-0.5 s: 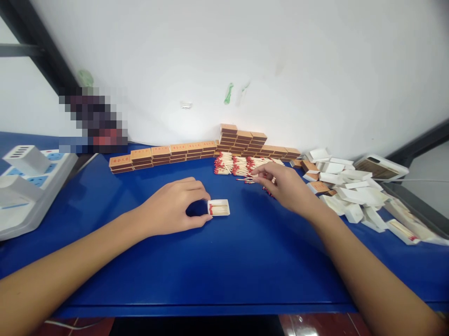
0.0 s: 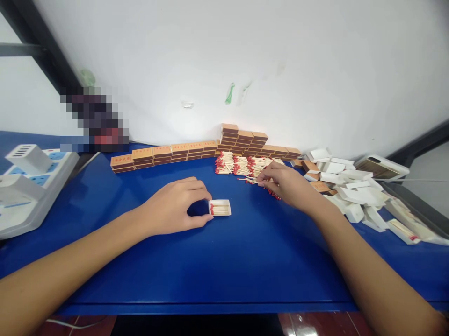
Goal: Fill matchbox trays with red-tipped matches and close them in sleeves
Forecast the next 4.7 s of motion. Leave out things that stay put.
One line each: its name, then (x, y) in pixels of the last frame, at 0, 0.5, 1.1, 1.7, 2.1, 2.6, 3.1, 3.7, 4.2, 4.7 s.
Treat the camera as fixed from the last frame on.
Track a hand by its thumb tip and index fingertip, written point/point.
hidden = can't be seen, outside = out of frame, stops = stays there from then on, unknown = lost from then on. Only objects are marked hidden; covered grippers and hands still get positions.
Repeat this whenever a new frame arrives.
white matchbox tray: (220, 208) (221, 208) (222, 207) (220, 218) (220, 216) (219, 207) (219, 205) (219, 207) (220, 207) (222, 209)
red-tipped match: hidden (252, 182) (226, 197) (217, 200) (219, 198) (216, 201) hidden hidden hidden hidden
red-tipped match: hidden hidden hidden hidden hidden hidden hidden (250, 184) (219, 205) hidden
left hand: (210, 214)/(212, 205) (211, 213)/(213, 205) (212, 214)/(214, 206) (209, 222)/(211, 215) (209, 221)/(210, 212) (210, 212)/(208, 205) (209, 212)/(210, 203) (209, 211)/(212, 203) stops
right hand: (261, 181)/(261, 185) (261, 181)/(261, 186) (236, 195)/(235, 198) (223, 195)/(221, 199) (222, 196)/(223, 200) (224, 197)/(222, 204) (247, 181)/(243, 184) (256, 181)/(259, 186) (229, 206)/(227, 210) (249, 183)/(247, 185)

